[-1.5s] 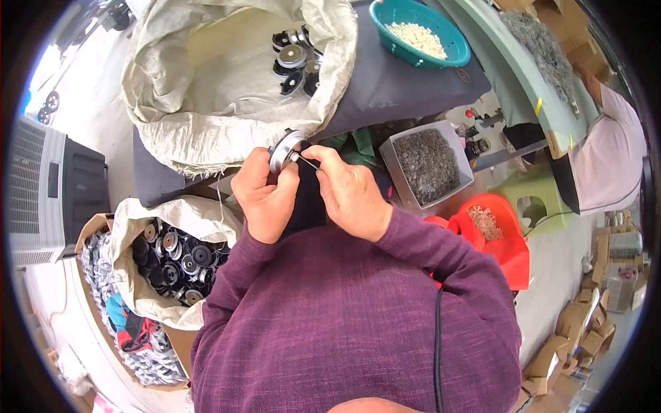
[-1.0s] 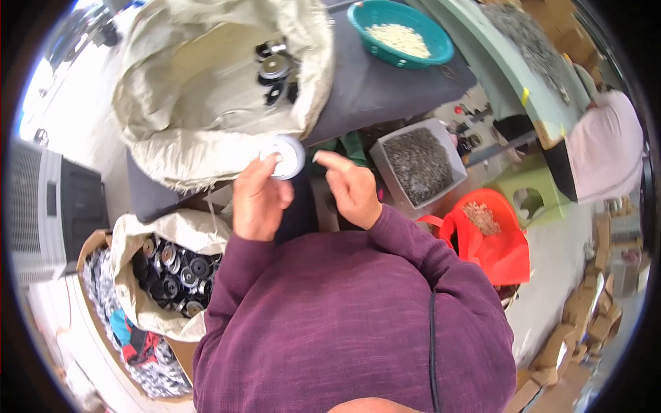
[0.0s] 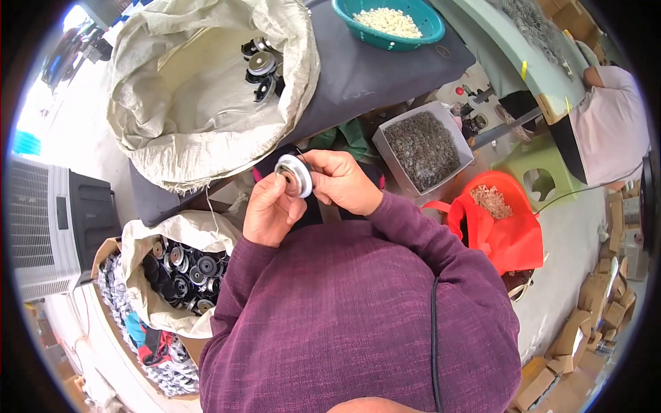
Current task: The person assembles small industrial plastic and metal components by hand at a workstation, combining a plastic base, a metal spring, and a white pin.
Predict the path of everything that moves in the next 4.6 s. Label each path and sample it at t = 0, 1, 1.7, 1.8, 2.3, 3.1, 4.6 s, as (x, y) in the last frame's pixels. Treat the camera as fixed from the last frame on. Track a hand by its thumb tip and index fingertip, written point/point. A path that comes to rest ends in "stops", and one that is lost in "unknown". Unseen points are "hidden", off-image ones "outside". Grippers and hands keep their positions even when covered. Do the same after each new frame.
round silver and black wheel component: (293, 177) (277, 181) (167, 251) (169, 254) hidden hidden hidden
round silver and black wheel component: (264, 89) (264, 89) (264, 89) (264, 89) (261, 88) (261, 162) (233, 175)
thin metal pick tool: (304, 157) (408, 8) hidden hidden hidden hidden hidden
left hand: (273, 177)/(290, 185) (249, 174)/(267, 183) (165, 248)/(156, 243) (163, 256)/(153, 253) (254, 101)/(246, 88) (257, 176)/(260, 174) (222, 178)/(235, 174)
right hand: (303, 178)/(286, 167) (387, 19)/(387, 19) (381, 132)/(378, 133) (394, 133)/(391, 134) (400, 149)/(399, 146) (301, 179)/(272, 164) (429, 160)/(428, 149)

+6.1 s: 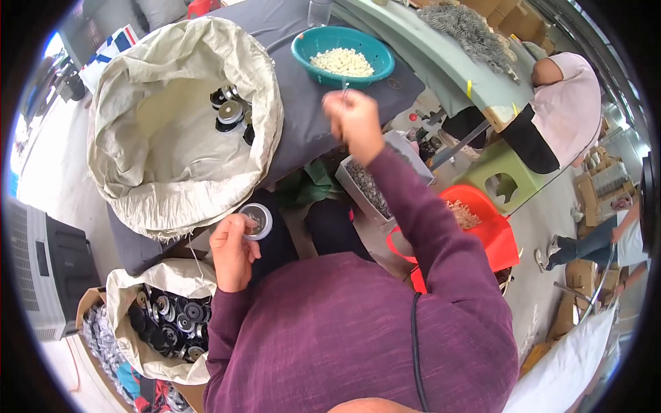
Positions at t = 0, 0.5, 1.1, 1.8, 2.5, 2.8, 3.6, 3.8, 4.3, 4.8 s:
round silver and black wheel component: (254, 221) (255, 215) (267, 220) (272, 219) (269, 225) (266, 227) (257, 231) (255, 231) (253, 237) (249, 240)
thin metal pick tool: (344, 89) (302, 137) (255, 199) (261, 196) (257, 203) (256, 206) (247, 211) (245, 212) (242, 217) (237, 220)
left hand: (235, 217)/(249, 223) (235, 207)/(248, 214) (251, 203)/(261, 208) (255, 200)/(266, 205) (254, 208)/(265, 212) (251, 212)/(262, 215) (240, 215)/(250, 221) (241, 217)/(249, 224) (236, 223)/(245, 229) (233, 227)/(241, 237)
right hand: (328, 101)/(327, 105) (263, 195)/(264, 184) (265, 220)/(267, 210) (271, 218)/(272, 208) (267, 224)/(268, 215) (263, 228)/(264, 218) (256, 232)/(257, 223) (255, 232)/(256, 225) (251, 236)/(251, 228) (246, 240)/(247, 232)

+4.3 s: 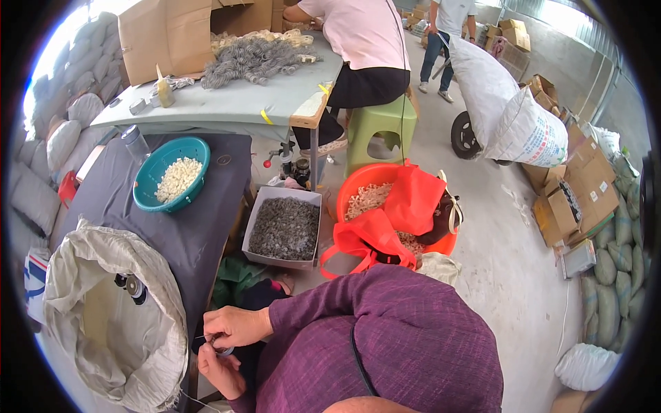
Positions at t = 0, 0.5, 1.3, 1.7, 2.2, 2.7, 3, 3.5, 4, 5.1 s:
round silver and black wheel component: (223, 345) (223, 350) (226, 361) (229, 368) (219, 362) (219, 369) (216, 360) (214, 366) (206, 380) hidden
thin metal pick tool: (200, 337) (201, 341) (204, 351) (206, 361) (241, 286) (270, 262) (234, 300) (228, 337) (226, 331) (231, 328)
left hand: (203, 345)/(215, 345) (204, 350)/(217, 353) (207, 360)/(220, 365) (211, 368)/(223, 369) (217, 366)/(205, 355) (217, 373)/(204, 361) (217, 365)/(201, 353) (214, 372)/(204, 360) (209, 388)/(200, 383) outside/(302, 405)
right hand: (219, 345)/(214, 339) (220, 351)/(215, 345) (221, 361)/(219, 355) (222, 369)/(222, 364) (238, 300)/(234, 296) (269, 270)/(269, 268) (241, 304)/(240, 307) (240, 337)/(236, 333) (236, 328)/(232, 327) (244, 328)/(234, 326)

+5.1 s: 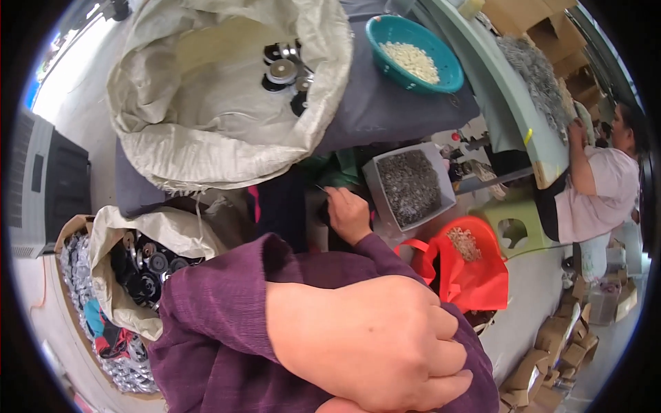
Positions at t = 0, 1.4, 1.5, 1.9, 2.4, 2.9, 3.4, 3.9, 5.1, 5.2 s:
round silver and black wheel component: hidden hidden hidden (245, 57) (278, 170) (290, 200) (289, 208) (289, 204) (277, 206) (289, 207)
thin metal pick tool: (321, 188) (316, 183) (311, 180) (312, 177) hidden hidden hidden hidden hidden hidden
left hand: (422, 407)/(453, 387) (267, 73)/(268, 64) (255, 80)/(259, 68) (252, 62)/(247, 53) (254, 140)/(275, 155) (290, 214)/(298, 196) (289, 220)/(293, 214) (286, 214)/(281, 215) (266, 203)/(277, 200) (279, 205)/(291, 200)
right hand: (328, 201)/(326, 190) (323, 197)/(327, 190) (321, 195)/(324, 189) (320, 195)/(324, 190) (351, 191)/(349, 170) (331, 218)/(311, 197) (340, 229)/(309, 212) (338, 226)/(310, 211) (415, 207)/(417, 198) (404, 195)/(403, 188)

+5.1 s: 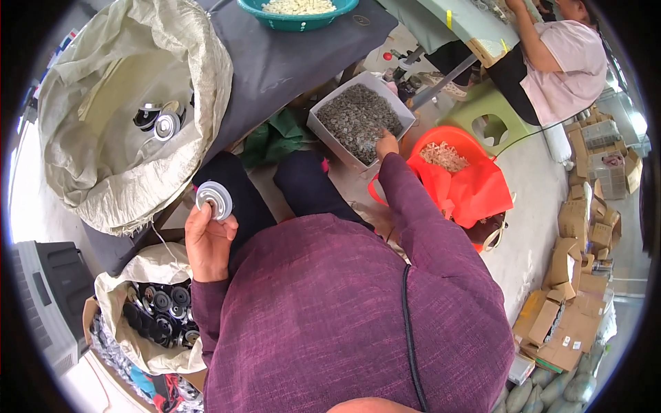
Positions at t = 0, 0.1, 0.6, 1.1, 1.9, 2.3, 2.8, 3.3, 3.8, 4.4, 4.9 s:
round silver and black wheel component: (214, 200) (222, 196) (242, 193) (221, 190) (234, 198) (221, 207) (140, 303) hidden hidden hidden hidden
round silver and black wheel component: (166, 126) (166, 126) (166, 126) (166, 126) (166, 126) (166, 126) (166, 126) (173, 120) (172, 155) (197, 176) (201, 177)
thin metal pick tool: hidden hidden (242, 171) (270, 150) outside (210, 184) (253, 160) (293, 140) hidden hidden hidden
left hand: (202, 203)/(213, 194) (211, 200)/(222, 189) (230, 195)/(246, 186) (216, 189)/(213, 166) (208, 187)/(228, 198) (198, 199)/(214, 204) (138, 296)/(132, 295) (178, 128)/(166, 116) (174, 161)/(177, 153) (203, 190)/(203, 186) (201, 184)/(202, 187)
right hand: (378, 138)/(377, 129) (357, 132)/(354, 125) (250, 191)/(241, 184) (264, 168)/(262, 158) (290, 12)/(288, 16) (225, 191)/(224, 185) (358, 123)/(362, 120) (304, 152)/(294, 148) (254, 170)/(222, 152) (249, 186)/(216, 176) (254, 176)/(220, 170)

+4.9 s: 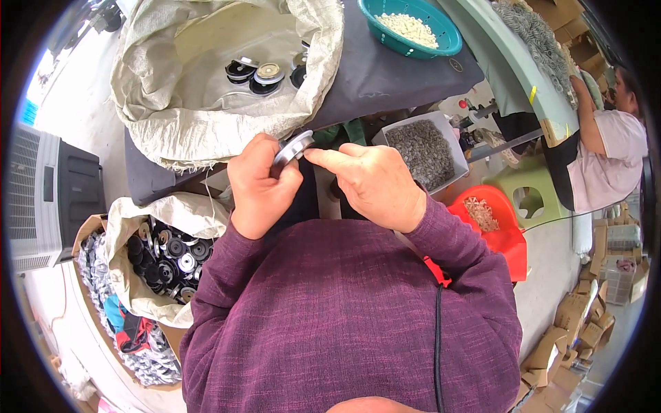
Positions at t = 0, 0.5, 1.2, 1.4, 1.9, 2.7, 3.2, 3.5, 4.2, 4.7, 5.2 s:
round silver and black wheel component: (293, 149) (298, 142) (289, 162) (322, 166) (299, 163) (298, 168) (284, 184) (236, 195) hidden hidden hidden
round silver and black wheel component: (241, 70) (241, 70) (241, 70) (241, 70) (241, 70) (241, 70) (241, 70) (241, 70) (241, 70) (242, 69) (248, 106)
thin metal pick tool: hidden hidden hidden hidden (356, 141) hidden hidden (296, 158) (365, 161) (399, 164) hidden
left hand: (286, 156)/(287, 158) (287, 143)/(296, 142) (272, 166)/(281, 163) (306, 168)/(315, 167) (287, 164)/(290, 145) (261, 153)/(286, 169) (263, 168)/(278, 183) (227, 187)/(231, 178) (210, 88)/(201, 75) (246, 64)/(233, 70) (243, 117)/(246, 102)
right hand: (343, 168)/(315, 150) (328, 169)/(307, 148) (431, 174)/(428, 165) (379, 154)/(369, 141) (347, 160)/(342, 153) (382, 41)/(377, 39) (283, 179)/(277, 155) (303, 159)/(302, 155) (418, 147)/(415, 145) (407, 169)/(400, 164) (346, 150)/(327, 119)

